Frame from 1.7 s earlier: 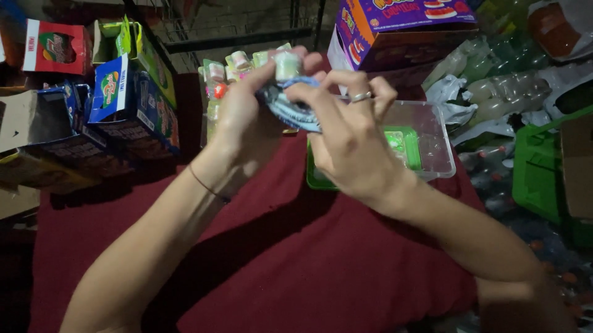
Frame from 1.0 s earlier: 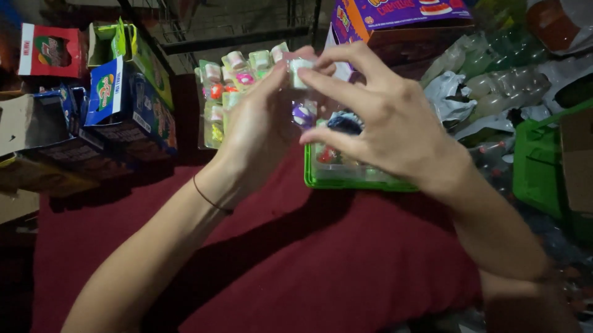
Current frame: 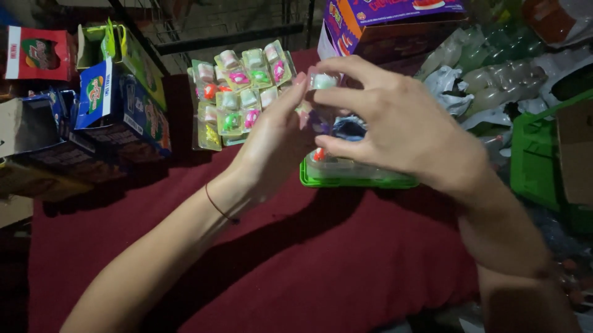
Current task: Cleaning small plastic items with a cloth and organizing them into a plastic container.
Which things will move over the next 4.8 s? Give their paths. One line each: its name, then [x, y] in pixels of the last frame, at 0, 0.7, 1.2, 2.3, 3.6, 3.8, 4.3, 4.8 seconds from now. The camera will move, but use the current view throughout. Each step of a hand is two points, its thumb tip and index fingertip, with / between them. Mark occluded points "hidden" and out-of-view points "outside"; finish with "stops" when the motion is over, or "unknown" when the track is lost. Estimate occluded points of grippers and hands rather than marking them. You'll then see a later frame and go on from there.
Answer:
blue patterned cloth: [348, 129] [386, 125] [381, 142] [354, 79] [253, 112] [272, 89] [260, 99] [277, 75]
blister pack with purple toy: [322, 105] [376, 142] [372, 149] [368, 152] stops
blister pack with pink toy: [250, 109] [250, 109] [250, 109] [254, 110] [276, 71] [274, 102] [277, 75] [271, 92]
left hand: [299, 78]/[331, 86] [301, 81]/[309, 83] [263, 50]/[268, 28] [269, 137]/[257, 94] [241, 40]/[293, 44] [247, 45]/[290, 53] [257, 63]/[292, 64] [264, 53]/[290, 51]
right hand: [321, 147]/[321, 101] [375, 140]/[366, 107] [370, 156]/[370, 122] [377, 91]/[341, 67] [298, 144]/[259, 108] [311, 115]/[273, 72] [300, 136]/[267, 95] [318, 110]/[283, 67]

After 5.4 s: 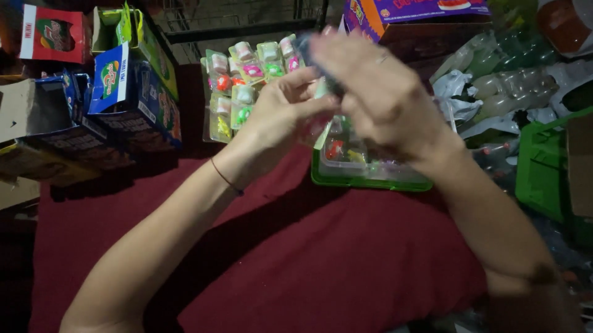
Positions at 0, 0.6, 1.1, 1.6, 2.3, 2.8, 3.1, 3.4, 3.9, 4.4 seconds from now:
blue patterned cloth: [317, 60] [321, 58] [295, 78] [303, 66] [310, 62] [284, 95] [283, 92] [298, 71] [297, 85] [291, 96]
blister pack with pink toy: [320, 109] [302, 86] [284, 78] [309, 102] [290, 85] [277, 72] [270, 65] [273, 76] [291, 69] [290, 82]
left hand: [332, 104]/[338, 80] [323, 86]/[282, 21] [269, 49]/[277, 28] [286, 62]/[317, 62] [278, 51]/[317, 68] [252, 41]/[287, 35] [234, 33]/[276, 17] [244, 37]/[284, 26] [270, 49]/[309, 45] [275, 51]/[298, 40]
right hand: [354, 88]/[320, 47] [353, 88]/[325, 50] [322, 112]/[295, 74] [330, 90]/[311, 57] [315, 113]/[298, 91] [292, 140]/[266, 120] [304, 134]/[277, 123] [320, 106]/[300, 95] [314, 116]/[282, 102] [309, 126]/[283, 111]

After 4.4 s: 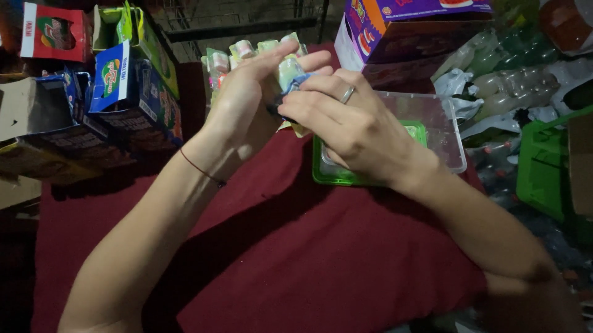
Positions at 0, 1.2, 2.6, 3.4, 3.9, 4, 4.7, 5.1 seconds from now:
blue patterned cloth: [291, 93] [348, 127] [445, 120] [439, 142] [380, 57] [382, 54] [370, 68] [363, 46]
blister pack with pink toy: [290, 79] [309, 103] [422, 121] [424, 155] [419, 153] stops
blister pack with green toy: hidden hidden hidden hidden hidden hidden [242, 102] [277, 74]
left hand: [274, 48]/[297, 37] [283, 57]/[301, 45] [297, 56]/[307, 67] [272, 31]/[285, 35] [276, 103]/[237, 68] [263, 106]/[234, 68] [246, 95]/[223, 46] [282, 69]/[264, 39]
right hand: [309, 123]/[283, 108] [322, 136]/[308, 106] [434, 147]/[435, 108] [400, 148]/[413, 127] [399, 77]/[369, 31] [399, 65]/[369, 31] [394, 73]/[360, 54] [400, 56]/[369, 33]

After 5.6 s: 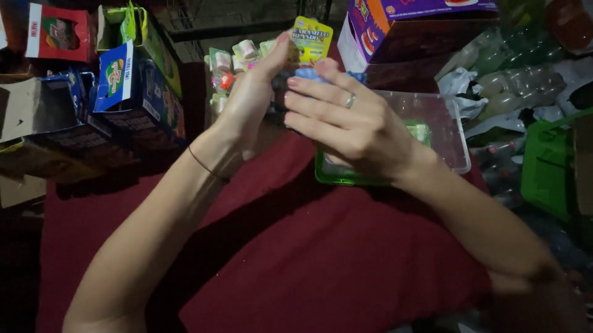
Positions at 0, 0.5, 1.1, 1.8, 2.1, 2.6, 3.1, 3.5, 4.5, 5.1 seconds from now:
blue patterned cloth: [310, 81] [303, 52] [288, 76] [313, 45] [335, 20] [313, 56] [315, 58] [325, 55] [309, 75] [321, 70]
blister pack with green toy: [309, 54] [305, 77] [305, 63] [302, 84] [317, 73] [322, 109] [322, 98] [319, 84] [317, 112] [322, 98]
left hand: [284, 38]/[314, 37] [281, 31]/[316, 23] [277, 50]/[303, 29] [288, 51]/[317, 35] [321, 70]/[331, 50] [337, 115]/[334, 89] [326, 108]/[328, 73] [323, 98]/[324, 66] [324, 108]/[327, 69] [295, 47]/[319, 62]
right hand: [306, 126]/[291, 117] [332, 97]/[300, 67] [323, 115]/[292, 89] [340, 88]/[316, 55] [379, 58]/[350, 23] [349, 92]/[320, 64] [354, 88]/[322, 63] [377, 75]/[336, 56] [325, 104]/[311, 82] [347, 96]/[317, 82]

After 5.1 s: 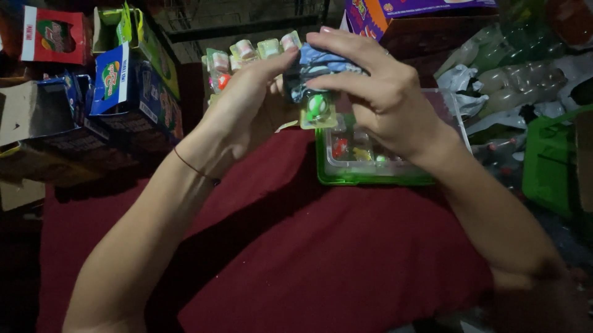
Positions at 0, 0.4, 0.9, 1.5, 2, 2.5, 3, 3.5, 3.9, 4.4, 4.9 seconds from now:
blue patterned cloth: [317, 70] [327, 60] [289, 85] [307, 102] [369, 88] [358, 121] [376, 156] [384, 160] [385, 146] [363, 80] [359, 76]
blister pack with green toy: [318, 98] [299, 75] [290, 59] [294, 70] [310, 84] [326, 101] [348, 137] [354, 141] [357, 140] [361, 146] [361, 146]
left hand: [290, 47]/[314, 62] [285, 49]/[304, 56] [277, 49]/[295, 49] [282, 56]/[309, 56] [291, 59]/[316, 67] [310, 87]/[323, 77] [278, 77]/[276, 58] [285, 102]/[275, 83] [284, 117]/[276, 97] [289, 132]/[282, 98] [292, 133]/[286, 88]
right hand: [344, 95]/[313, 82] [352, 76]/[335, 64] [301, 109]/[302, 93] [331, 125]/[313, 113] [396, 54]/[382, 65] [328, 138]/[331, 100] [343, 161]/[346, 133] [357, 166]/[359, 138] [358, 152]/[370, 126] [370, 101]/[349, 51] [370, 83]/[352, 52]

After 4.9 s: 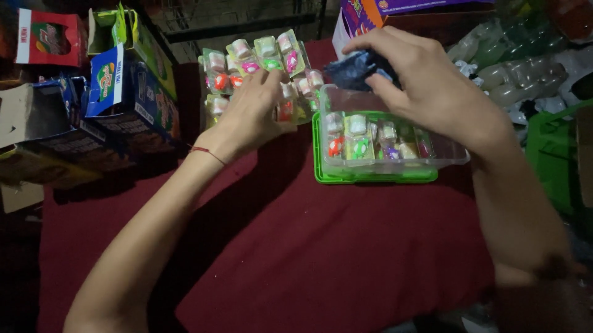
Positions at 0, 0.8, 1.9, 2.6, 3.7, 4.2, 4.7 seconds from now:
blue patterned cloth: [358, 71] [296, 84] [310, 34] [311, 26] [309, 64] [335, 32] [311, 64]
blister pack with orange toy: [286, 103] [313, 55] [295, 81] [300, 76] [310, 91] [312, 79] [306, 92]
left hand: [291, 129]/[284, 84] [285, 47]/[319, 36] [283, 38]/[315, 42] [304, 71]/[310, 57] [288, 53]/[292, 73] [304, 78]/[311, 65] [312, 91]/[303, 49]
right hand: [368, 78]/[350, 47] [312, 92]/[299, 84] [336, 72]/[315, 40] [354, 67]/[320, 32] [334, 89]/[313, 74] [369, 62]/[344, 42] [340, 85]/[313, 63]

